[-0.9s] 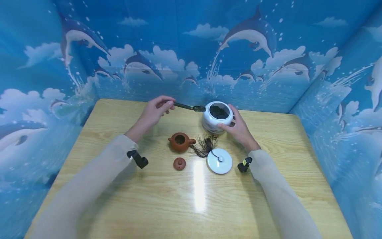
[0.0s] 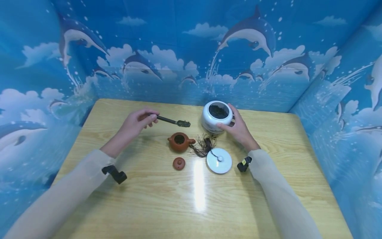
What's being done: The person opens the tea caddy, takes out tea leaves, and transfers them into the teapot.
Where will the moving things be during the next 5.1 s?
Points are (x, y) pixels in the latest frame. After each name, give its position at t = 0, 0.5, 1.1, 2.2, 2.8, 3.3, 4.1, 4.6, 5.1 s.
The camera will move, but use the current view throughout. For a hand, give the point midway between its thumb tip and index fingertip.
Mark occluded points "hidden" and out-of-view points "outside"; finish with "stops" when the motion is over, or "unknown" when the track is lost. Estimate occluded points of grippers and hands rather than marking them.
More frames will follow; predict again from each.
dark wooden tea scoop: (170, 121) (165, 129) (163, 132) (166, 132) (163, 130) (159, 127) (136, 113) (134, 115) (134, 117)
left hand: (157, 114) (153, 123) (154, 126) (160, 129) (156, 126) (146, 122) (126, 112) (124, 115) (124, 118)

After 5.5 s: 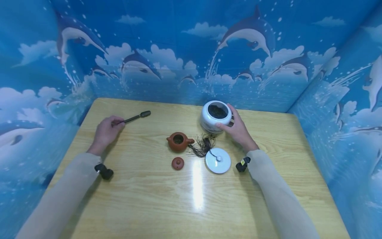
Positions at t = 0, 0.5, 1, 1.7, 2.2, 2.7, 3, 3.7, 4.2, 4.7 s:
small brown clay teapot lid: (177, 163) (177, 163) (177, 163) (177, 163) (177, 163) (177, 163) (177, 163) (177, 163) (178, 164) (175, 149)
left hand: (122, 121) (124, 124) (124, 124) (129, 118) (142, 120) (160, 133) (170, 144) (180, 160) (180, 163) (178, 149)
right hand: (223, 113) (223, 113) (223, 113) (228, 113) (217, 110) (194, 118) (187, 127) (183, 140) stops

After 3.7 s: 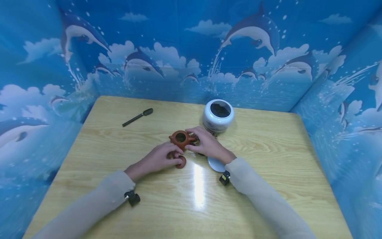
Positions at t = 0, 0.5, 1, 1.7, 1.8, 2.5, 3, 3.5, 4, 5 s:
small brown clay teapot lid: (180, 162) (180, 162) (178, 147) (180, 136) (180, 136) (180, 136) (180, 137) (180, 137) (180, 137) hidden
left hand: (182, 158) (182, 162) (181, 148) (183, 136) (183, 136) (183, 136) (185, 126) (196, 114) (206, 108) (212, 110)
right hand: (185, 139) (185, 139) (185, 139) (184, 139) (184, 139) (184, 139) (192, 134) (209, 140) (218, 154) (222, 158)

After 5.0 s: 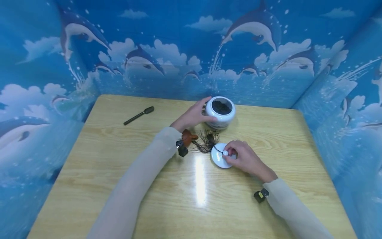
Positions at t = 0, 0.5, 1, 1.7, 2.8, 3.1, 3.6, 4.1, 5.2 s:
white tea caddy lid with tassel: (223, 155) (236, 139) (247, 115) (233, 105) (223, 104) stops
right hand: (224, 155) (239, 139) (251, 116) (236, 103) (226, 102) (225, 104) (223, 101) stops

